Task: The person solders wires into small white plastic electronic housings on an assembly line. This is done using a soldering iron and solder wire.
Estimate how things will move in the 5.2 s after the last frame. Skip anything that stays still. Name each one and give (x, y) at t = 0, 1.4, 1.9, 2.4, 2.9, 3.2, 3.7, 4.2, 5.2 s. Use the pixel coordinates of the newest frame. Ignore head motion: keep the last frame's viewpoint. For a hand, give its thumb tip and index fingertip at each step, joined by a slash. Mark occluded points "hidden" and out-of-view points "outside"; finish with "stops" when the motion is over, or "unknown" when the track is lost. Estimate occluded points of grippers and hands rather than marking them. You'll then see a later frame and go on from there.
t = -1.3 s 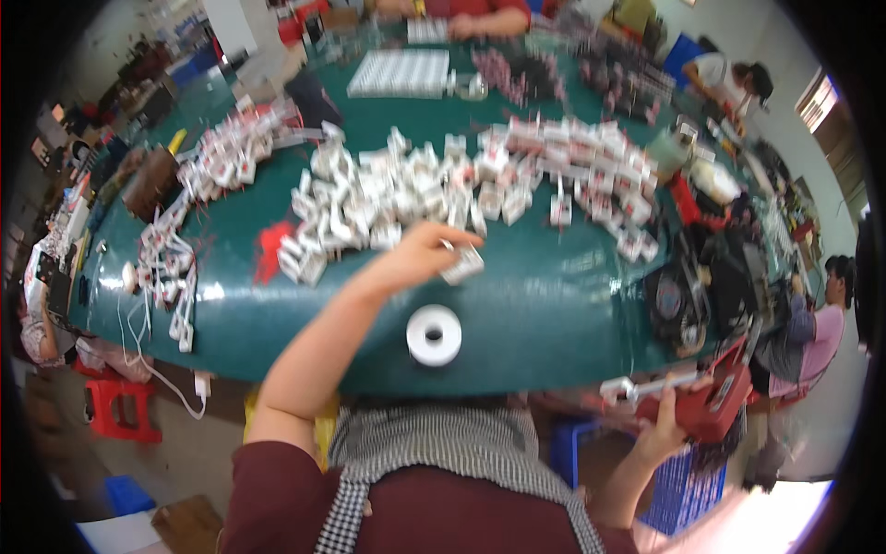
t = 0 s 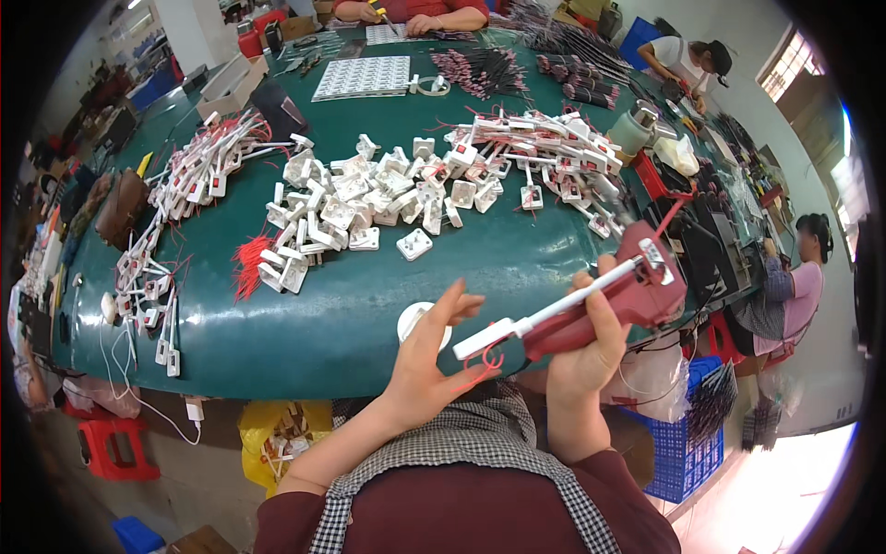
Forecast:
red soldering gun: (630, 291) (504, 282) (523, 296) (560, 373) (556, 400) (558, 405) (547, 405) (550, 406) (464, 307)
white switch housing with stem and red wires: (487, 337) (434, 345) (373, 333) (381, 363) (380, 361) (381, 362) (381, 363) (382, 361) (399, 340)
left hand: (488, 358)/(479, 295) (463, 349)/(459, 318) (402, 340)/(403, 338) (414, 340)/(411, 337) (415, 340)/(413, 336) stops
right hand: (585, 296)/(619, 259) (455, 335)/(519, 240) (462, 345)/(528, 253) (551, 416)/(535, 365) (528, 441)/(532, 384) (528, 447)/(529, 396) (514, 444)/(528, 384) (519, 444)/(531, 391) (430, 356)/(470, 278)

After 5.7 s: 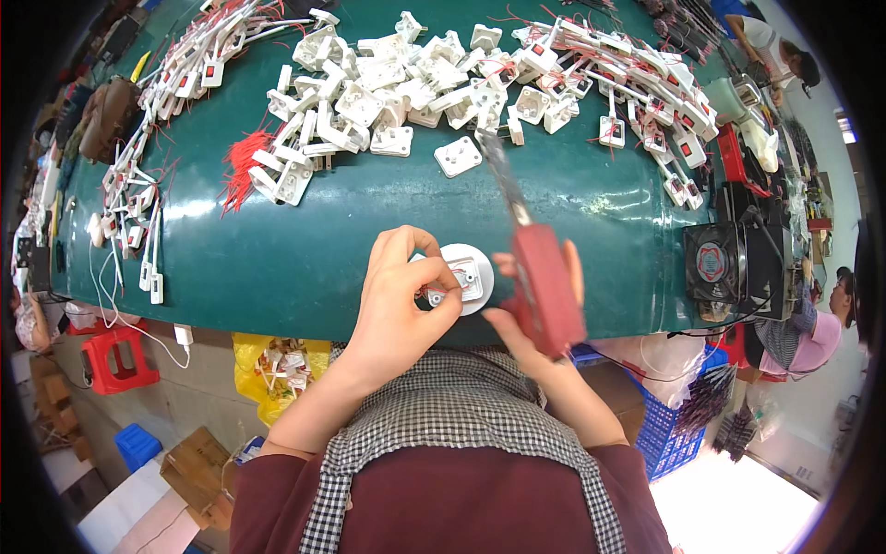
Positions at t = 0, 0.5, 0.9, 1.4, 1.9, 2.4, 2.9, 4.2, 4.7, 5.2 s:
red soldering gun: (543, 277) (628, 390) (613, 385) (608, 385) (643, 389) (736, 367) (743, 381) (643, 249) (617, 310) (611, 312)
white switch housing with stem and red wires: (419, 274) (424, 277) (425, 277) (427, 278) (435, 273) (394, 290) (426, 285) hidden hidden hidden
white switch housing with stem and red wires: hidden hidden hidden hidden hidden hidden hidden (616, 242) (597, 297) (591, 298)
white square plug base: (458, 281) (456, 283) (456, 281) (456, 282) (466, 279) (437, 276) (459, 280) hidden hidden hidden
white square plug base: (458, 157) (458, 157) (458, 157) (458, 157) (458, 157) (458, 157) (458, 157) (458, 157) (410, 257) (465, 285)
left hand: (450, 294)/(446, 291) (451, 299)/(449, 297) (451, 299)/(449, 297) (452, 300)/(448, 297) (452, 297)/(447, 291) (420, 293)/(415, 287) (448, 289)/(442, 285) (439, 191)/(425, 145) (399, 272)/(436, 223) (443, 298)/(475, 239)
right hand: (478, 314)/(555, 237) (586, 423)/(606, 369) (576, 426)/(597, 357) (576, 425)/(598, 355) (613, 425)/(613, 364) (727, 374)/(747, 368) (732, 380)/(740, 368) (614, 262)/(673, 229) (574, 320)/(636, 302) (572, 319)/(634, 304)

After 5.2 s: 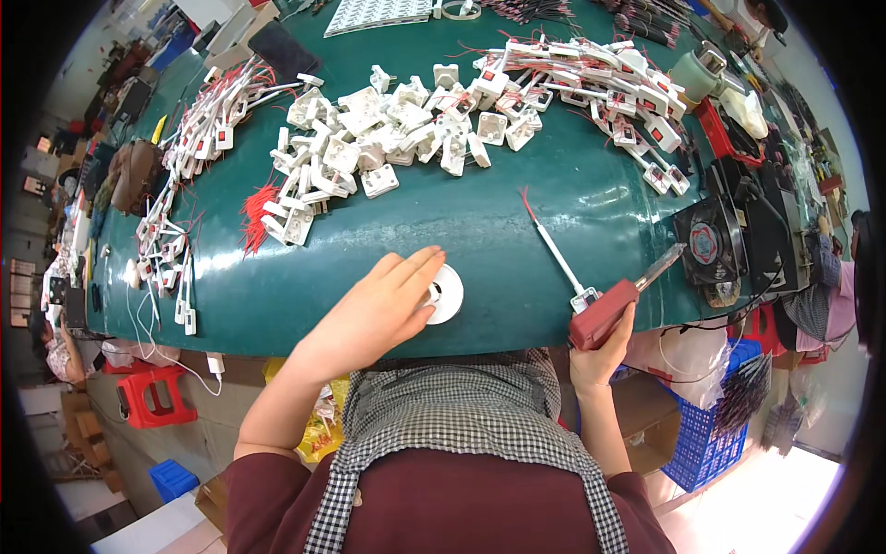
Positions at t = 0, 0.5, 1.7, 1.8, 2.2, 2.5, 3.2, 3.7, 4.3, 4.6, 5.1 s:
red soldering gun: (608, 312) (648, 321) (550, 255) (552, 254) (535, 254) (545, 263) (510, 232) (499, 216) (520, 247) (489, 243) (574, 303)
white switch housing with stem and red wires: (586, 301) (599, 302) (444, 306) (437, 297) (446, 313) (438, 311) (414, 305) (423, 310) (369, 316) (393, 302) (398, 319)
left hand: (422, 311)/(442, 254) (440, 301)/(450, 250) (454, 312)/(453, 253) (445, 304)/(448, 249) (441, 295)/(466, 286) (450, 308)/(457, 300) (390, 251)/(433, 276) (392, 256)/(456, 268) (396, 317)/(396, 310) (411, 297)/(413, 289) (419, 297)/(414, 292)
right hand: (571, 325)/(628, 299) (588, 318)/(681, 310) (470, 337)/(565, 215) (476, 336)/(566, 217) (466, 321)/(556, 214) (469, 320)/(569, 218) (457, 287)/(531, 186) (440, 273)/(516, 170) (458, 294)/(535, 204) (463, 281)/(502, 199) (515, 359)/(566, 266)

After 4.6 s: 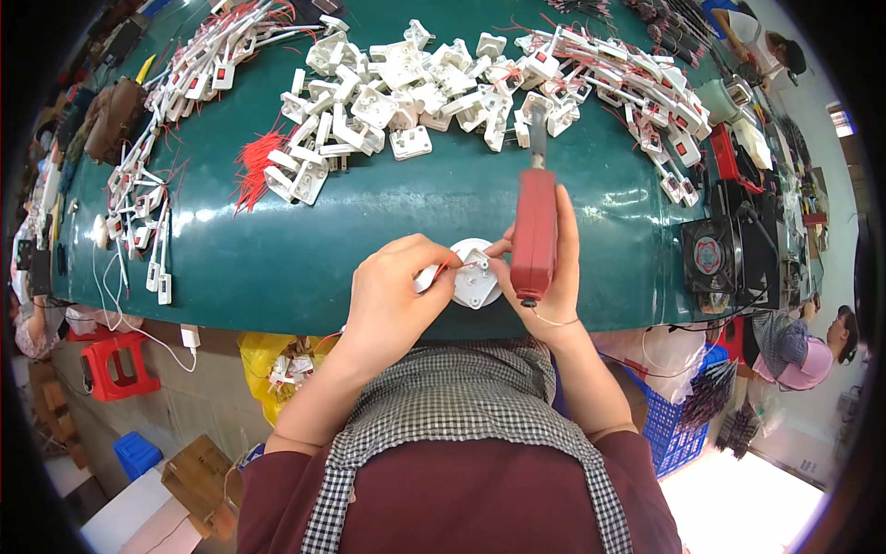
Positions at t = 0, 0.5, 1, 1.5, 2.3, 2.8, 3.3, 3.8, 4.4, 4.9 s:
red soldering gun: (534, 229) (614, 299) (618, 372) (608, 378) (601, 378) (595, 377) (593, 377) (606, 385) (620, 284) (515, 241)
white switch housing with stem and red wires: (426, 280) (430, 298) (438, 300) (442, 304) (450, 305) (450, 305) (454, 306) (454, 305) (447, 300) (438, 280)
right hand: (497, 262)/(558, 187) (555, 349)/(603, 261) (588, 412)/(582, 355) (558, 407)/(562, 385) (558, 406)/(569, 364) (551, 406)/(577, 348) (548, 406)/(575, 347) (556, 412)/(578, 359) (554, 339)/(575, 261) (479, 293)/(518, 205)

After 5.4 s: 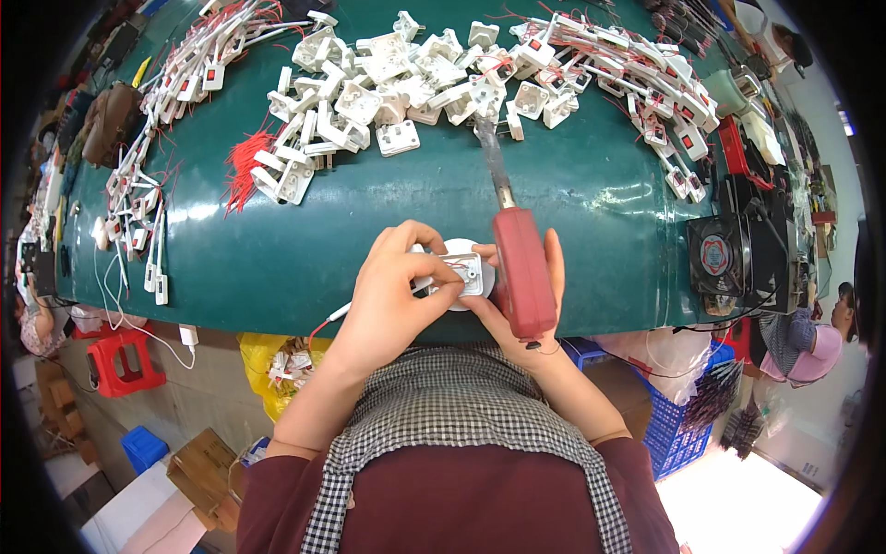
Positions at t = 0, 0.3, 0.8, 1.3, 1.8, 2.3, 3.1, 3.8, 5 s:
red soldering gun: (521, 263) (634, 339) (626, 307) (528, 243) (502, 254) (598, 312) (623, 386) (615, 386) (628, 373)
right hand: (462, 303)/(545, 228) (558, 360)/(607, 296) (551, 345)/(582, 294) (476, 286)/(535, 198) (469, 305)/(511, 212) (531, 351)/(584, 275) (579, 419)/(583, 384) (571, 424)/(590, 364) (598, 417)/(602, 344)

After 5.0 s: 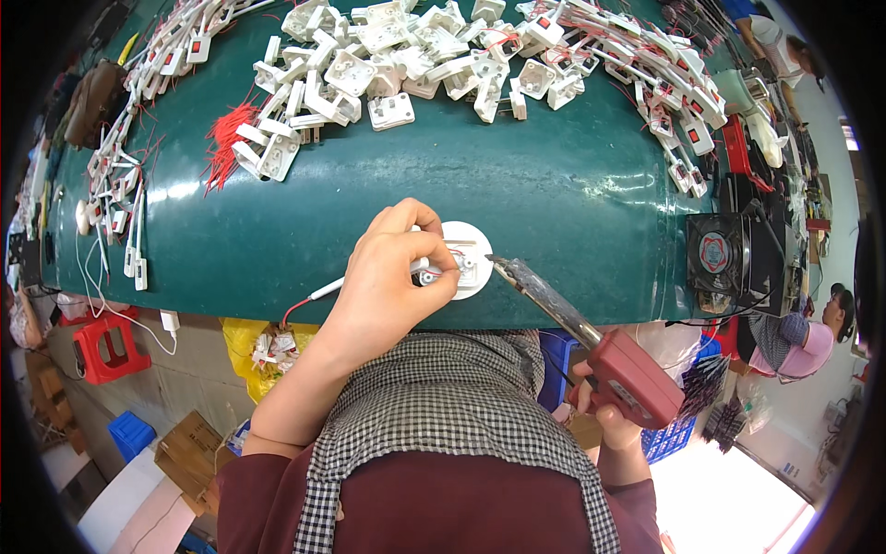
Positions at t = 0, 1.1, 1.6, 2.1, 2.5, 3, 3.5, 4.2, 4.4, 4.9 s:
red soldering gun: (626, 370) (633, 247) (597, 265) (569, 269) (550, 281) (401, 240) (424, 244) (565, 408) (554, 403) (547, 391)
white switch housing with stem and red wires: (418, 258) (433, 255) (473, 267) (284, 198) (283, 266) (276, 287) (343, 301) (377, 299) (381, 298) (391, 296)
white square plug base: (451, 265) (456, 193) (498, 199) (243, 174) (237, 265) (250, 259) (292, 275) (360, 300) (362, 303) (368, 310)
left hand: (444, 278)/(445, 271) (423, 192)/(459, 215) (480, 201)/(519, 224) (235, 190)/(254, 168) (281, 275)/(253, 241) (255, 279)/(249, 268) (326, 313)/(317, 311) (358, 309)/(357, 301) (362, 305)/(359, 301) (382, 305)/(376, 302)
right hand: (594, 414)/(600, 338) (543, 287)/(594, 229) (502, 275)/(616, 213) (481, 297)/(593, 227) (457, 313)/(513, 246) (367, 292)/(378, 228) (375, 296)/(388, 231) (515, 445)/(539, 371) (509, 445)/(537, 367) (512, 434)/(519, 363)

